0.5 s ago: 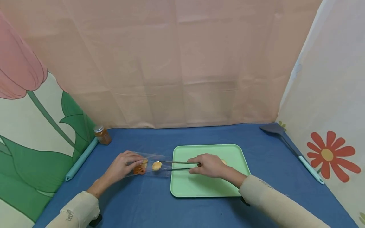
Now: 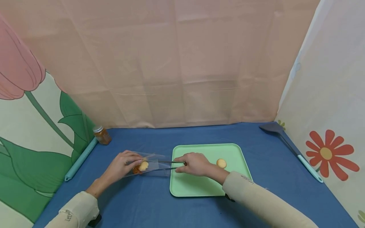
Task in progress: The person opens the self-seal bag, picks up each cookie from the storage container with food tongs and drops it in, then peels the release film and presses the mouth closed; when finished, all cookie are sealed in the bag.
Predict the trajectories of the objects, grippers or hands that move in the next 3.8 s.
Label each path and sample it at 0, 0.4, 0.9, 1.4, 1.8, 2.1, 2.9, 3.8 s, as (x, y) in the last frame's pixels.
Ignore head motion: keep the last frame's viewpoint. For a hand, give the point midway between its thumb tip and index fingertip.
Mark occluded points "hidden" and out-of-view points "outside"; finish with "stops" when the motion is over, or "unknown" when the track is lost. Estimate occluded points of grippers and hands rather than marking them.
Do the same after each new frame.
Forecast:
metal food tongs: (167, 165) (159, 165) (156, 166) (160, 165) (177, 165) (202, 164) (244, 168) (245, 170)
round golden cookie: (144, 166) (137, 167) (135, 169) hidden hidden hidden hidden hidden
right hand: (172, 167) (164, 166) (162, 168) (167, 166) (187, 167) (211, 166) (251, 173) (253, 175)

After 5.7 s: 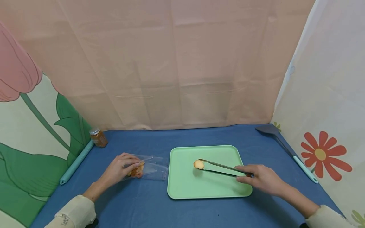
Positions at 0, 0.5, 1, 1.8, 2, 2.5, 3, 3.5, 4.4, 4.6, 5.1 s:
metal food tongs: (225, 170) (211, 171) (201, 171) (190, 169) (187, 170) (173, 169) (164, 168) (157, 168) (154, 167) (155, 167) (163, 167)
round golden cookie: (198, 164) (186, 167) (176, 169) (166, 169) (163, 169) (150, 169) (141, 169) (135, 169) hidden hidden hidden
right hand: (232, 174) (221, 175) (211, 175) (197, 172) (193, 172) (180, 170) (170, 170) (163, 169) (160, 169) (161, 168) (171, 169)

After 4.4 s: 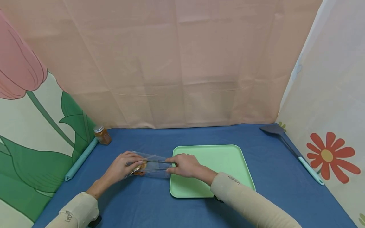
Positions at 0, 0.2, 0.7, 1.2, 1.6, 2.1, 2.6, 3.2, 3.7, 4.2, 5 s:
metal food tongs: (156, 166) (157, 165) (166, 166) (196, 168) (231, 161) (271, 163) (277, 165) (275, 166) (273, 168) (275, 175) (275, 175)
right hand: (163, 167) (164, 167) (174, 168) (203, 171) (239, 166) (275, 169) (282, 170) (280, 173) (275, 177) unknown

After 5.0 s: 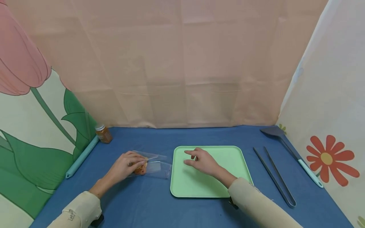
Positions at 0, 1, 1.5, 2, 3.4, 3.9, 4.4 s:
left hand: (143, 162) (142, 163) (143, 162) (158, 152) stops
right hand: (182, 156) (166, 160) (166, 160) (166, 156) (166, 149) (167, 147) (163, 151)

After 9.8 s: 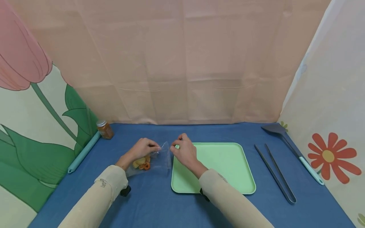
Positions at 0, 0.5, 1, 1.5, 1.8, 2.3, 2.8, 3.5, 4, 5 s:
thin release film strip: hidden hidden hidden hidden hidden (163, 154) (162, 161) (164, 165) (164, 168) (165, 174)
right hand: (169, 147) (168, 149) (165, 150) (163, 152) (162, 154) (161, 159) (161, 166) (163, 169) (164, 172) (167, 182)

